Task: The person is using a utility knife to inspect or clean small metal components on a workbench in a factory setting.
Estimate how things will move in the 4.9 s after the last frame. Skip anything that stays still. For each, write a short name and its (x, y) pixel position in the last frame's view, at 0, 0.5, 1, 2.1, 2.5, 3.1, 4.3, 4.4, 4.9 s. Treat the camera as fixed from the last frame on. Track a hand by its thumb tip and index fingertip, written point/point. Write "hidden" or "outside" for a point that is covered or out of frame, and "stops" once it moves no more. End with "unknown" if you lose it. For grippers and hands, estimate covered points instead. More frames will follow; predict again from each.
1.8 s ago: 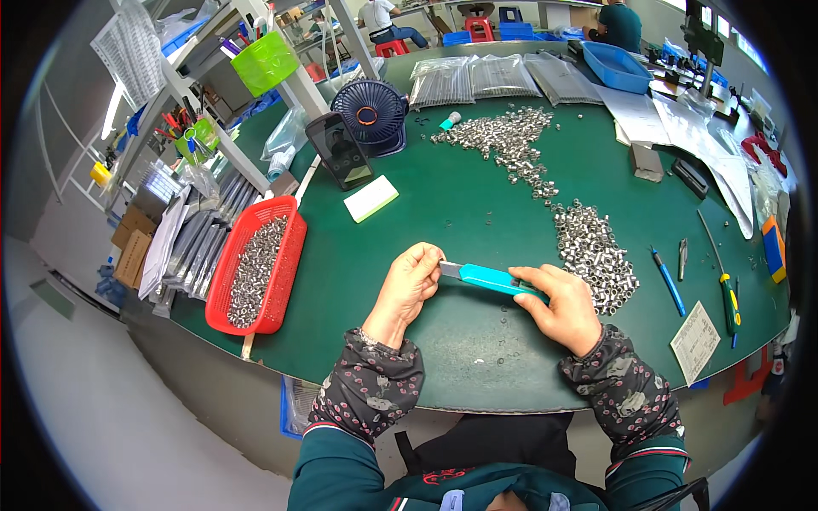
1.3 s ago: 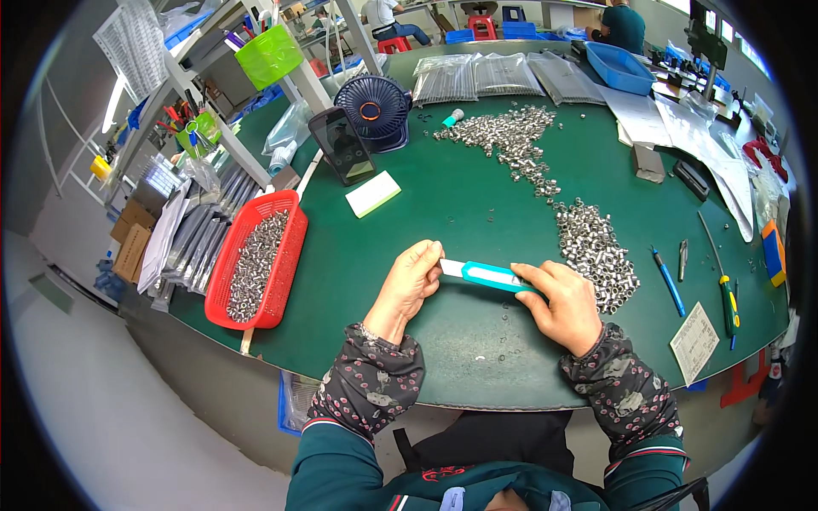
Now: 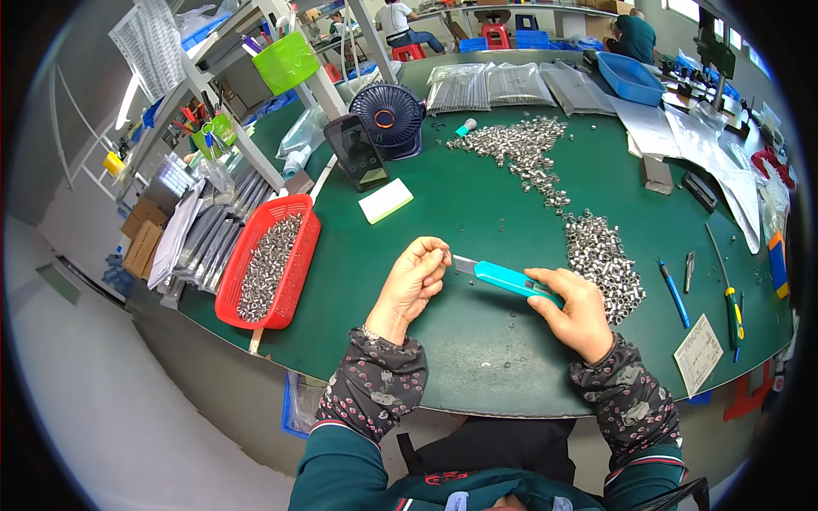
teal utility knife: (507, 278) (502, 284) (502, 281) (529, 250) (524, 261) (506, 279) (504, 282) (501, 280) (510, 273)
right hand: (535, 300)/(534, 273) (526, 305)/(521, 287) (528, 301)/(528, 277) (560, 284)/(560, 253) (548, 288)/(551, 259) (532, 304)/(534, 278) (532, 305)/(533, 278) (533, 303)/(533, 275) (534, 301)/(538, 272)

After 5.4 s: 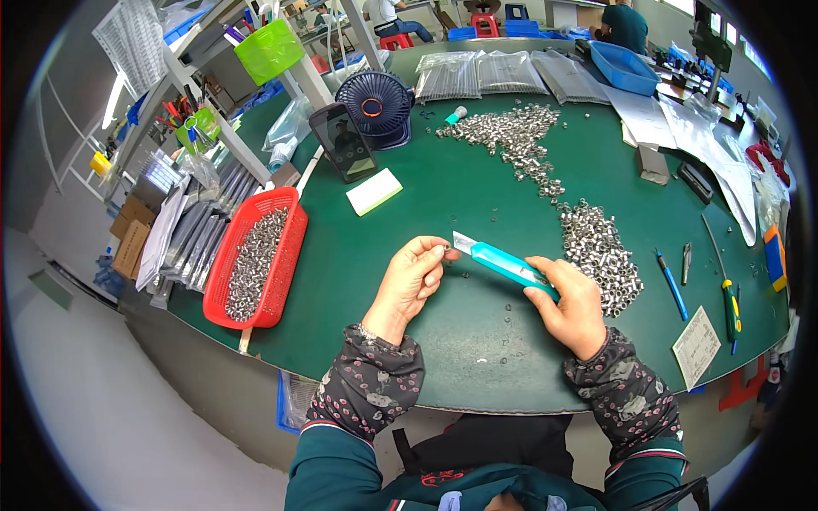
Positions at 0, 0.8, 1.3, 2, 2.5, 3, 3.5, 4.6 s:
left hand: (439, 249)/(444, 242) (436, 244)/(449, 249) (428, 240)/(443, 243) (429, 240)/(438, 237) (439, 243)/(441, 243) (425, 238)/(437, 241) (429, 240)/(440, 243) (430, 243)/(439, 239)
right hand: (531, 292)/(534, 263) (525, 300)/(524, 274) (522, 299)/(523, 275) (523, 297)/(525, 275) (522, 300)/(521, 279) (533, 288)/(538, 261) (522, 300)/(524, 274) (526, 295)/(528, 269)

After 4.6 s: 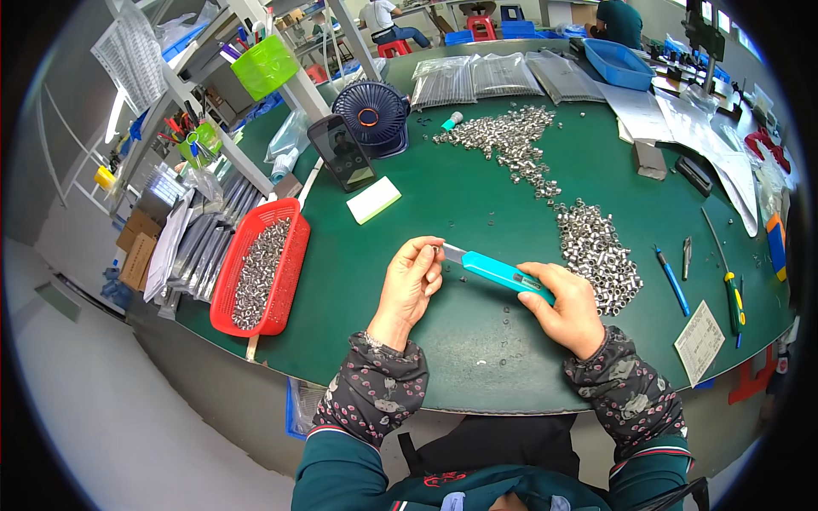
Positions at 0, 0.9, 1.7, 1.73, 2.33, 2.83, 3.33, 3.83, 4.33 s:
teal utility knife: (496, 271) (626, 157) (514, 248) (511, 252) (496, 278) (504, 267) (497, 262) (499, 270) hidden
left hand: (429, 247)/(438, 243) (548, 280)/(547, 267) (426, 246)/(434, 236) (427, 250)/(436, 240) (437, 253)/(443, 247) (436, 254)/(443, 252) (435, 255)/(442, 253) (429, 249)/(436, 243) (434, 251)/(438, 245)
right hand: (525, 295)/(526, 270) (630, 203)/(634, 187) (543, 272)/(546, 250) (539, 279)/(541, 257) (526, 298)/(522, 277) (533, 290)/(535, 265) (529, 293)/(528, 268) (528, 294)/(530, 270) unknown

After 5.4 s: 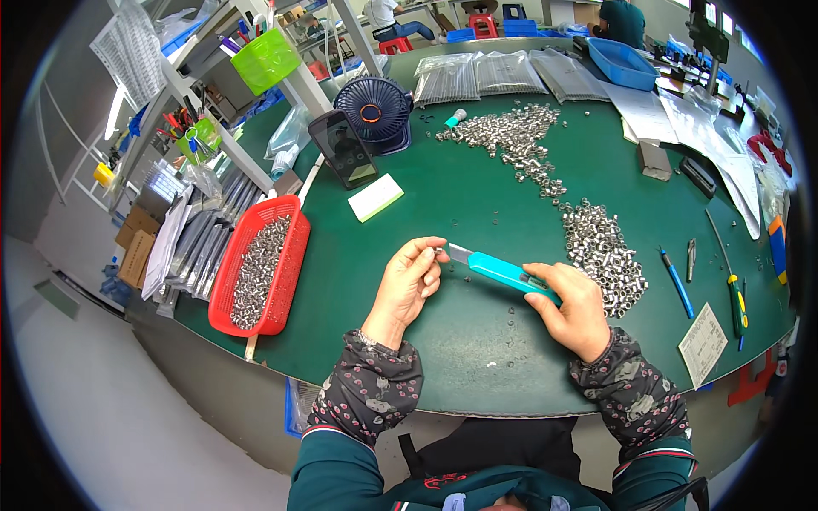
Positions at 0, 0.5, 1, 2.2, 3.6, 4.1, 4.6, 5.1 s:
small metal sleeve: (437, 249) (440, 254) (440, 256) (441, 264) (438, 290) (440, 259) stops
left hand: (428, 249)/(440, 244) (434, 252)/(439, 247) (433, 252)/(440, 250) (433, 248)/(442, 264) (446, 273)/(435, 292) (427, 253)/(437, 259) stops
right hand: (532, 297)/(533, 272) (525, 304)/(525, 278) (527, 303)/(522, 280) (529, 300)/(528, 274) (548, 292)/(533, 269) (539, 296)/(536, 268) (528, 299)/(527, 274) (534, 296)/(531, 267)

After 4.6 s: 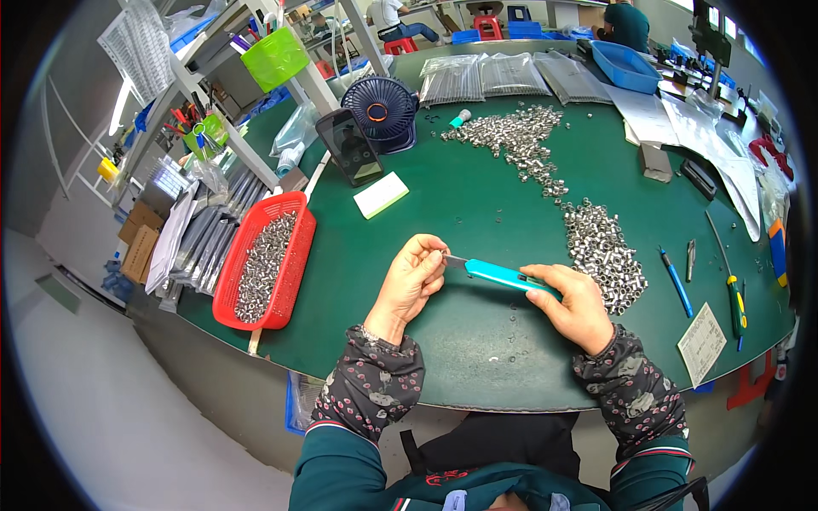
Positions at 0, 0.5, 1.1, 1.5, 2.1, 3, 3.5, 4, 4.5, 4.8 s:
teal utility knife: (500, 275) (501, 269) (529, 237) (523, 254) (528, 247) (654, 181) (545, 213) (501, 268) stops
small metal sleeve: hidden hidden hidden hidden hidden (567, 308) (467, 240) (447, 241) (449, 251) (449, 252)
left hand: (436, 251)/(440, 247) (436, 249)/(443, 252) (431, 244)/(441, 240) (434, 246)/(439, 237) (244, 212)/(253, 211) (558, 318)/(560, 307) (462, 238)/(465, 234) (437, 238)/(444, 235) (441, 243)/(451, 247) (440, 238)/(452, 251)
right hand: (530, 296)/(529, 271) (536, 293)/(533, 264) (564, 271)/(565, 243) (559, 277)/(563, 262) (567, 266)/(568, 254) (634, 203)/(620, 229) (563, 252)/(571, 236) (532, 293)/(529, 273) (534, 291)/(536, 269) (536, 292)/(539, 266)

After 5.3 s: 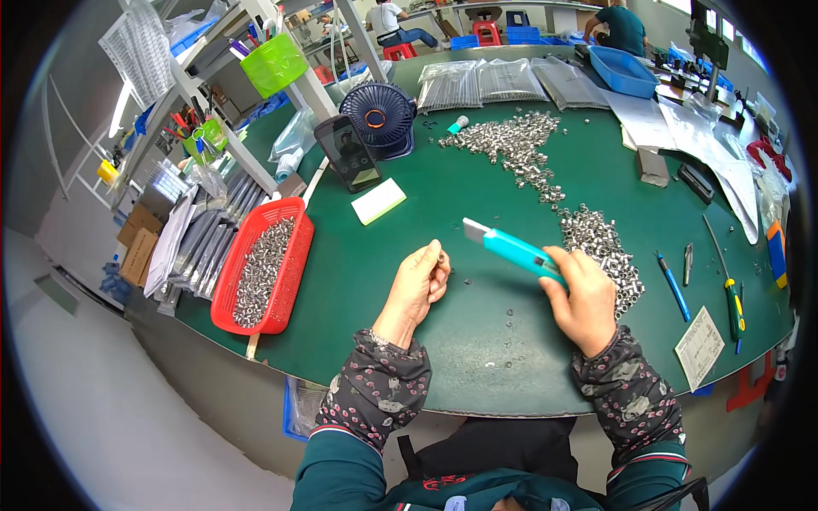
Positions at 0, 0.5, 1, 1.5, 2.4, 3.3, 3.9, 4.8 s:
teal utility knife: (514, 250) (522, 248) (505, 271) (501, 277) (501, 275) (501, 272) (513, 262) (506, 277)
small metal sleeve: (438, 249) (438, 246) (448, 248) (450, 252) (448, 256) (445, 255) (446, 249) (453, 256)
left hand: (433, 241)/(443, 264) (434, 242)/(441, 240) (440, 247)/(445, 242) (444, 250)/(448, 246) (441, 246)/(450, 256) (437, 243)/(440, 264) (437, 244)/(443, 250) (445, 249)/(453, 250)
right hand: (547, 283)/(552, 255) (553, 280)/(556, 252) (533, 293)/(538, 274) (527, 299)/(529, 283) (530, 296)/(537, 274) (535, 294)/(541, 270) (543, 286)/(550, 264) (533, 299)/(541, 285)

